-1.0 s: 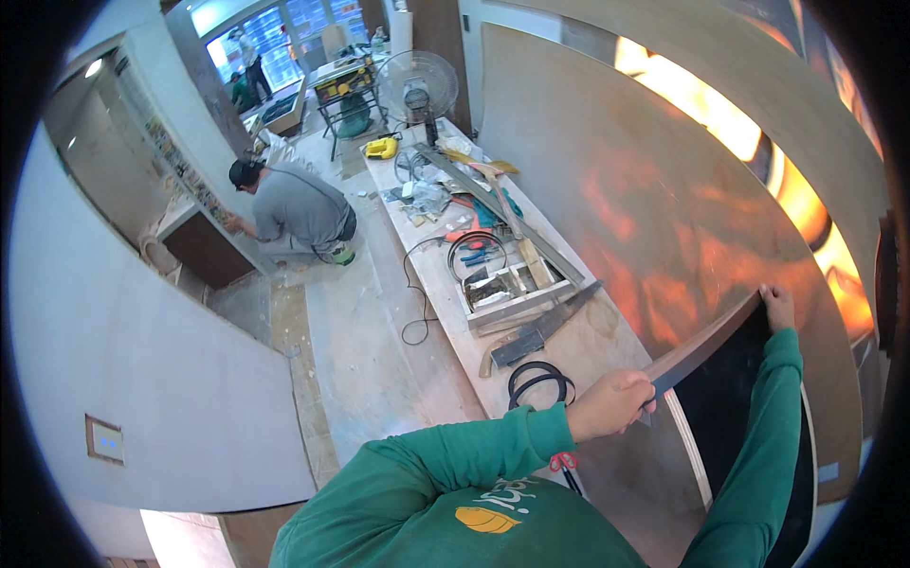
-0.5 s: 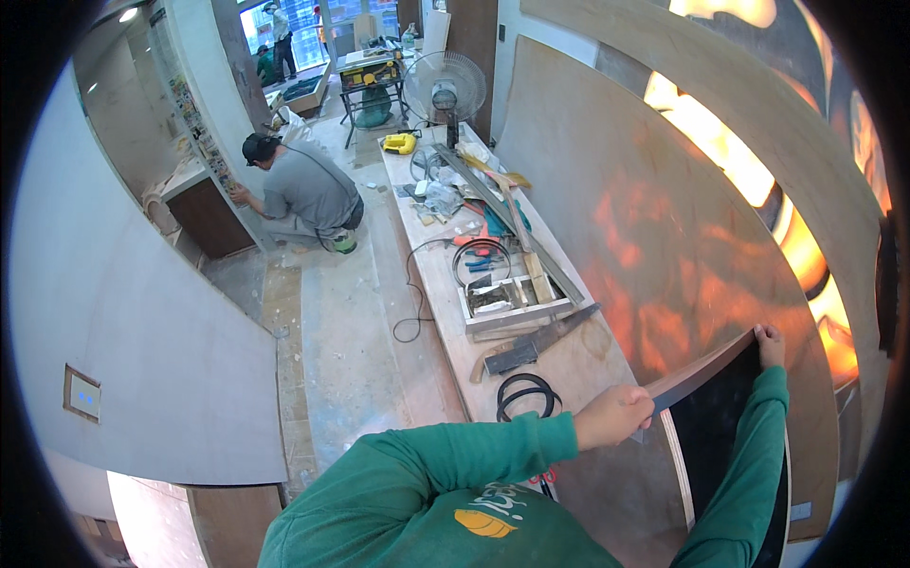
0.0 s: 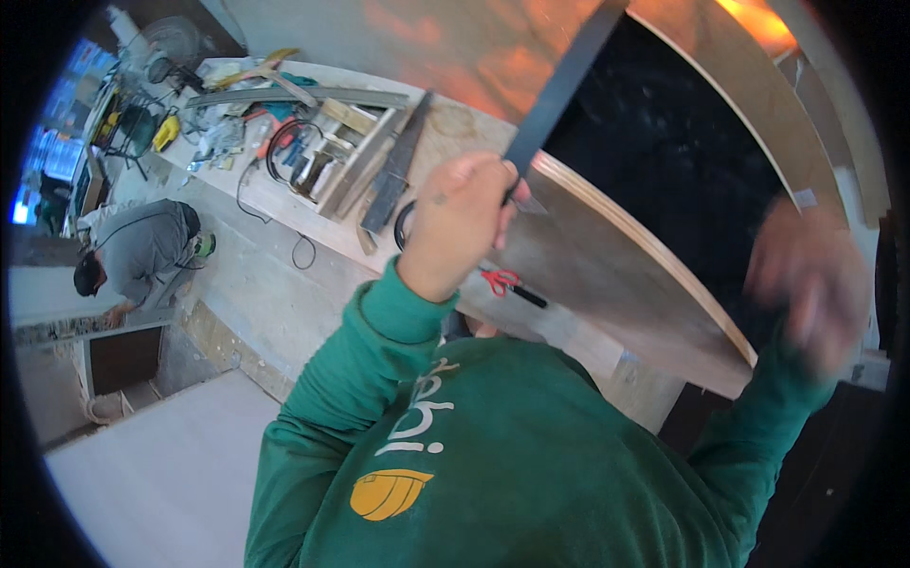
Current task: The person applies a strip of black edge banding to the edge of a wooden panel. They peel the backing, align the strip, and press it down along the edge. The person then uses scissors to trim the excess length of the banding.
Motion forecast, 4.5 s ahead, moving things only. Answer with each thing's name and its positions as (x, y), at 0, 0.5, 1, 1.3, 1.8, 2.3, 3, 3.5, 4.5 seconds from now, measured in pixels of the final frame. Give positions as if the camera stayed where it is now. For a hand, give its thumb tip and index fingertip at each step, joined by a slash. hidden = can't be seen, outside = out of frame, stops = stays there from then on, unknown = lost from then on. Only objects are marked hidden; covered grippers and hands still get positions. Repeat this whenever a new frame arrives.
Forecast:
black edge banding strip: (543, 114) (534, 116) (543, 125) (536, 119) (536, 122) (530, 113) (507, 154) (518, 187) (505, 193)
red-handled scissors: (492, 277) (492, 277) (486, 276) (492, 281) (494, 284) (536, 299) (524, 284) (490, 294) (476, 292)
left hand: (509, 171)/(522, 192) (498, 161)/(511, 185) (501, 176)/(510, 200) (499, 172)/(511, 196) (497, 172)/(507, 198) (493, 165)/(500, 191) (451, 205)/(456, 236) (458, 242)/(461, 262) (449, 254)/(456, 280)
right hand: (785, 265)/(762, 242) (520, 319)/(519, 316) (499, 305)/(497, 280) (499, 301)/(504, 276) (499, 301)/(504, 286) (536, 318)/(523, 298) (546, 334)/(516, 280) (514, 341)/(490, 284) (504, 340)/(478, 281)

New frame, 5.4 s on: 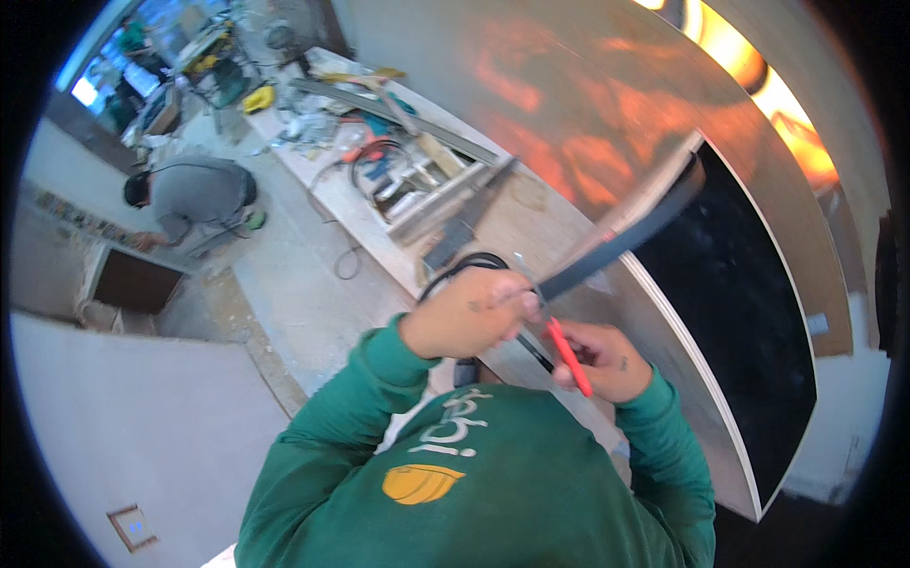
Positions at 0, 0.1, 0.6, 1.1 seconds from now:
black edge banding strip: (586, 266) (586, 266) (575, 272) (571, 283)

